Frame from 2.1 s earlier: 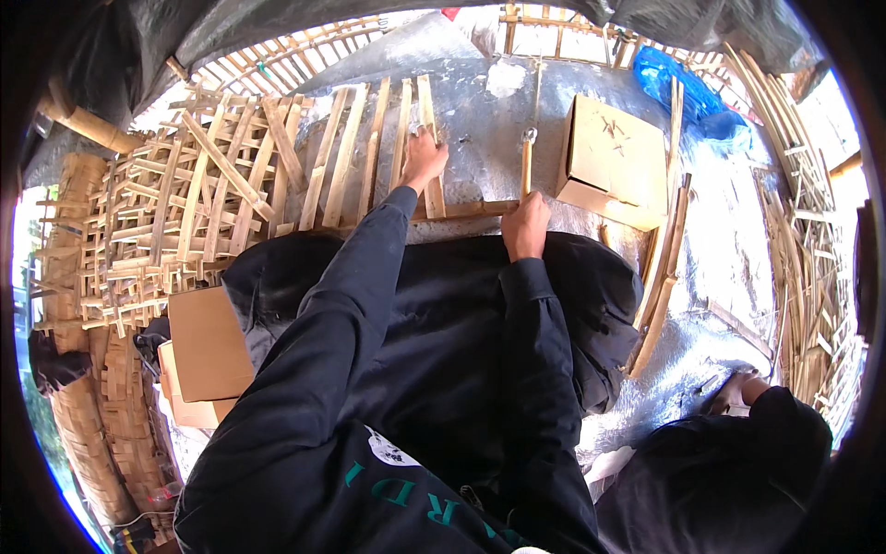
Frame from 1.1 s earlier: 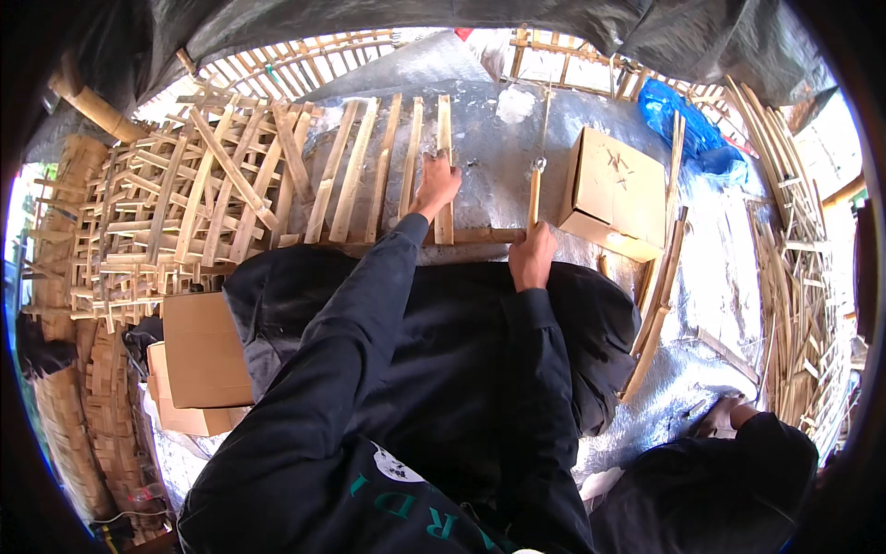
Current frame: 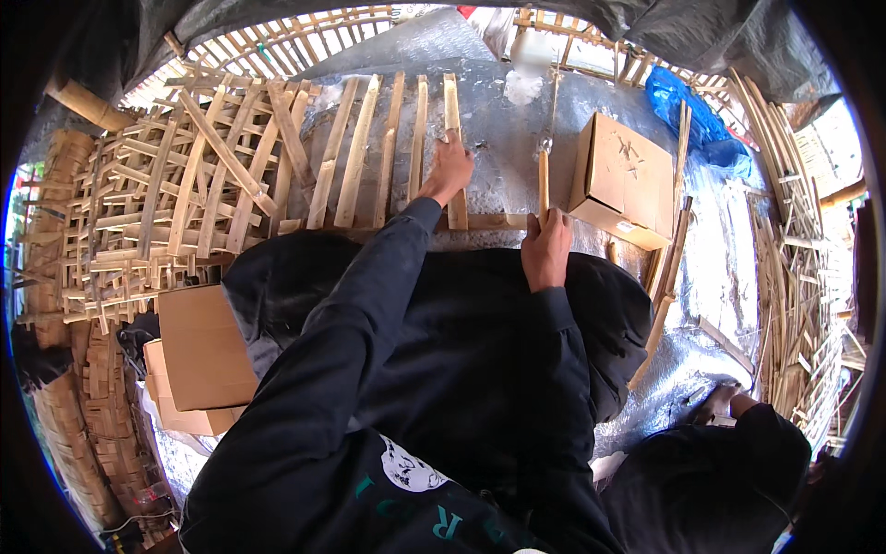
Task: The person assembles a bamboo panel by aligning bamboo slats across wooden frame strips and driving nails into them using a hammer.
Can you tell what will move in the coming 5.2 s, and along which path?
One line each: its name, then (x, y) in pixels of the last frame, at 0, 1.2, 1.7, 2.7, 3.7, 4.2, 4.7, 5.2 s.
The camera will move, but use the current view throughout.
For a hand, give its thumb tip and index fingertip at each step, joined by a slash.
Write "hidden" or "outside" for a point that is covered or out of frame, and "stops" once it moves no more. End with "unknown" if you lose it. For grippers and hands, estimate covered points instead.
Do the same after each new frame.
claw hammer with wooden handle: (544, 184) (498, 244) (498, 241) (499, 237) (491, 253) (510, 256) (519, 266) (534, 256)
left hand: (470, 153)/(449, 134) (472, 159)/(453, 140) (472, 156)/(452, 137) (473, 155)/(453, 135) (478, 161)/(458, 140) (475, 154)/(450, 132) (477, 154)/(467, 134) (463, 232)/(468, 182)
right hand: (535, 216)/(547, 217) (500, 278)/(514, 280) (499, 279)/(513, 280) (497, 279)/(513, 279) (500, 285)/(516, 288) (506, 294)/(521, 302) (512, 302)/(527, 314) (526, 287)/(532, 307)

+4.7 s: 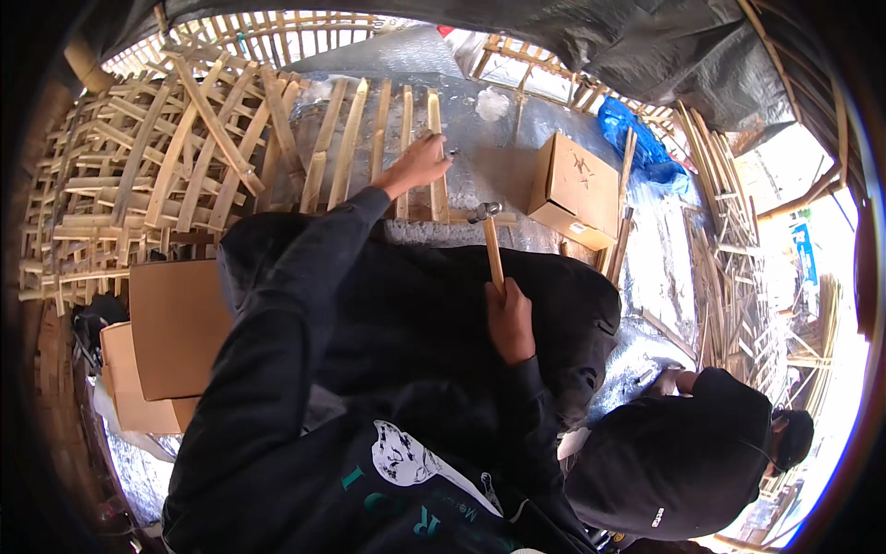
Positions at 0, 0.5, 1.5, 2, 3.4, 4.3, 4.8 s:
claw hammer with wooden handle: (493, 252) (502, 247) (479, 242) (480, 235) (483, 225) (483, 232) (496, 214)
left hand: (451, 158)/(442, 140) (436, 225)/(443, 181) (421, 262)/(449, 192) (419, 252)/(448, 191) stops
right hand: (487, 284)/(500, 295) (496, 273)/(500, 291) (476, 271)/(489, 283) (478, 266)/(489, 279) (484, 259)/(498, 261) (485, 265)/(499, 267) (494, 248)/(508, 248)

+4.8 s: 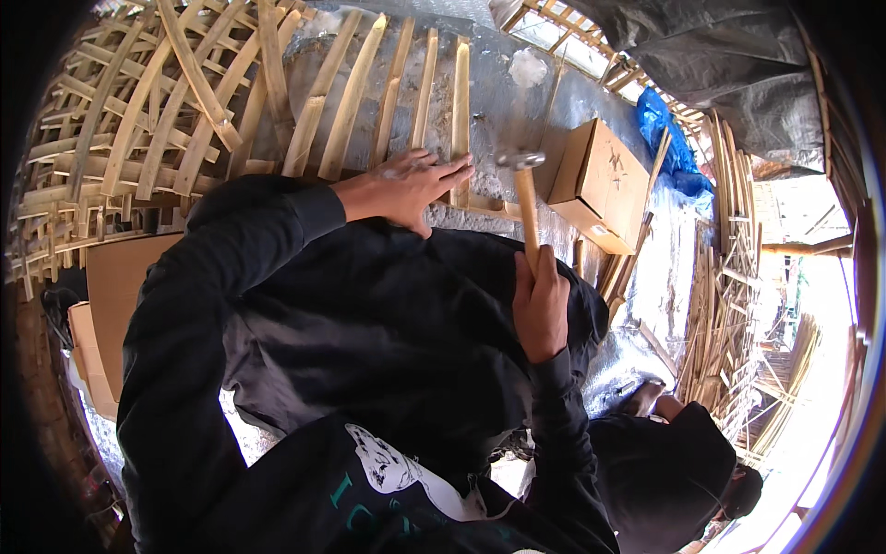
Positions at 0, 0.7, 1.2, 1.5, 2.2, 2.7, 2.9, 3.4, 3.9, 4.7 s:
claw hammer with wooden handle: (529, 216) (522, 213) (506, 231) (515, 223) (512, 222) (522, 218) (500, 229) (528, 213) (494, 233) (504, 229)
right hand: (520, 256)/(535, 258) (511, 256)/(525, 259) (512, 260)/(524, 264) (506, 261)/(520, 267) (508, 258)/(521, 260) (518, 252)/(532, 254) (503, 264)/(518, 263) (516, 251)/(531, 253) (492, 266)/(503, 268) (494, 264)/(507, 272)

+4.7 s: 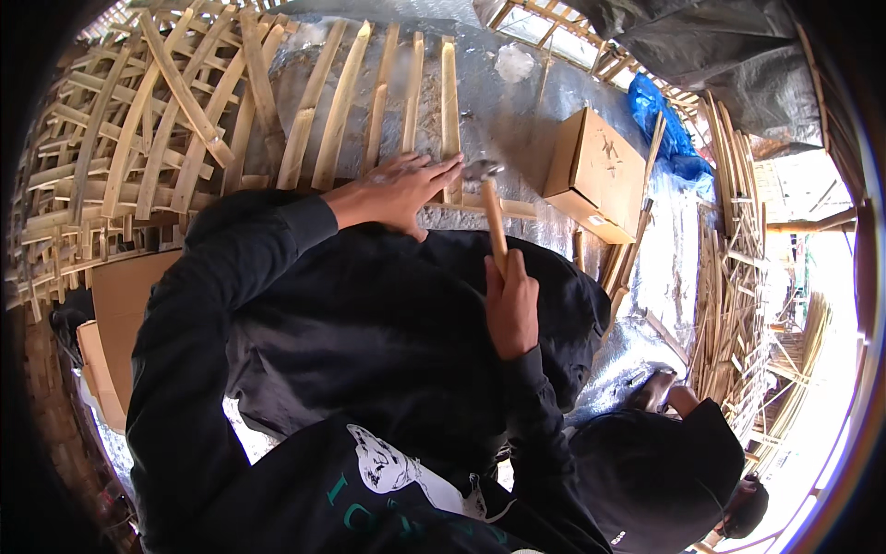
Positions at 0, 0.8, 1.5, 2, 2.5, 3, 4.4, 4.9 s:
claw hammer with wooden handle: (496, 223) (504, 225) (493, 232) (496, 225) (510, 221) (486, 226) (494, 222) (513, 221)

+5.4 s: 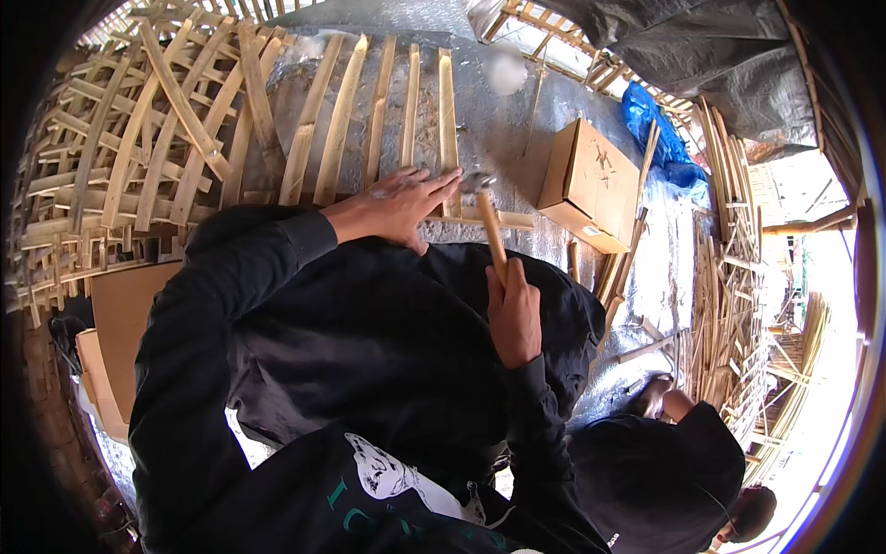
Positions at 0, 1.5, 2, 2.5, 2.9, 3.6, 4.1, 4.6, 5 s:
claw hammer with wooden handle: (493, 234) (511, 233) (479, 239) (507, 232) (498, 237) (487, 242) (505, 227) (521, 215) (525, 209)
left hand: (418, 248)/(459, 178) (421, 249)/(462, 177) (420, 248)/(458, 177) (423, 250)/(465, 178) (425, 249)/(466, 178) (425, 250)/(460, 178) (423, 250)/(457, 180) (424, 247)/(462, 174) (436, 225)/(457, 164)
right hand: (490, 269)/(503, 276) (493, 267)/(505, 271) (487, 273)/(499, 277) (497, 267)/(509, 274) (499, 270)/(511, 276) (494, 271)/(506, 278) (496, 266)/(510, 275) (508, 249)/(514, 255) (507, 235)/(510, 239)

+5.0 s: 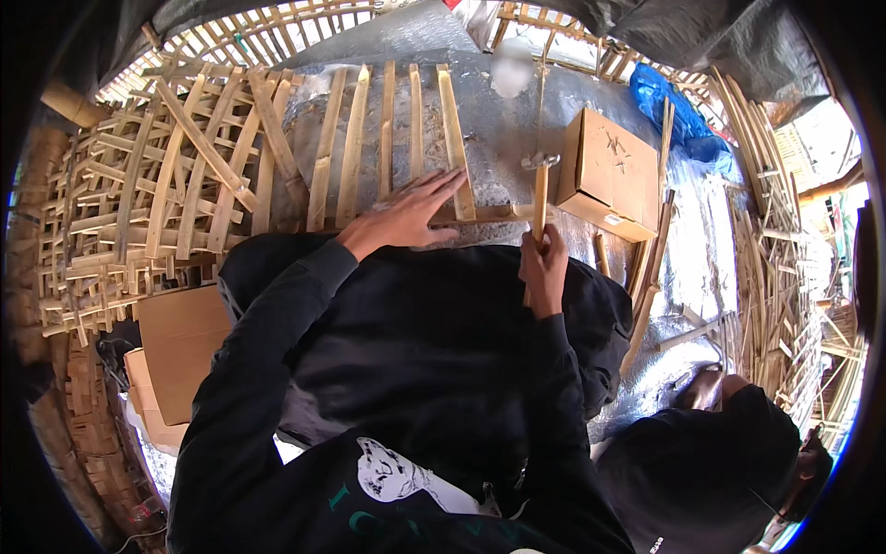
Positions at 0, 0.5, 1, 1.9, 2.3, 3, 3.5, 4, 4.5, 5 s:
claw hammer with wooden handle: (540, 208) (551, 184) (553, 198) (532, 217) (522, 224) (521, 229) (543, 226) (561, 208) (564, 204) (501, 233)
left hand: (453, 233)/(464, 172) (308, 163)/(290, 173) (327, 167)/(305, 183) (332, 163)/(315, 172) (330, 161)/(314, 171) (333, 163)/(312, 170) (332, 161)/(309, 167) (452, 221)/(459, 163) (453, 232)/(473, 182) (458, 232)/(473, 183)
right hand: (525, 236)/(529, 239) (535, 202)/(551, 205) (536, 202)/(540, 211) (493, 240)/(522, 239) (481, 242)/(505, 241) (487, 240)/(500, 235) (525, 218)/(516, 223) (531, 214)/(538, 226) (551, 227)/(561, 232) (506, 267)/(516, 265)

